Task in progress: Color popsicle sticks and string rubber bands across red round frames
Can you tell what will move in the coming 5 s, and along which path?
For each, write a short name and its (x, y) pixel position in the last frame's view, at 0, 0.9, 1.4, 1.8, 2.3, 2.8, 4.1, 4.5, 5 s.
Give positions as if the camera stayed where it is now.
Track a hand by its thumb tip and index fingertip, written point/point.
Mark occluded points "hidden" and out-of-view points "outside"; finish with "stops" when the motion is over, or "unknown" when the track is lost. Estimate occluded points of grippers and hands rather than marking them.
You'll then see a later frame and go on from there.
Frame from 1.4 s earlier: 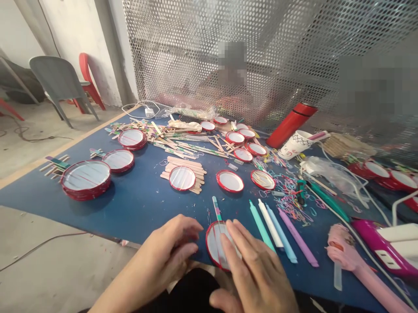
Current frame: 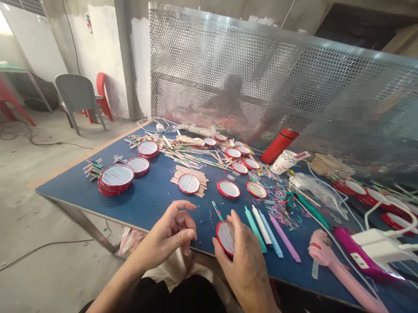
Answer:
red round frame with teal stick handle: (229, 238) (236, 236) (239, 236) stops
left hand: (195, 226)/(194, 209) (197, 230)/(197, 214) (197, 226)/(190, 238) (206, 233)/(179, 245) (200, 202)/(182, 222) (194, 205)/(191, 222) (187, 201)/(186, 216) (190, 204)/(188, 215) (190, 206)/(188, 218)
right hand: (218, 233)/(231, 210) (216, 236)/(233, 213) (325, 263)/(315, 259) (295, 252)/(287, 252) (286, 224)/(288, 235) (285, 223)/(284, 229) (264, 206)/(263, 214) (263, 196)/(265, 191) (261, 198)/(261, 189)

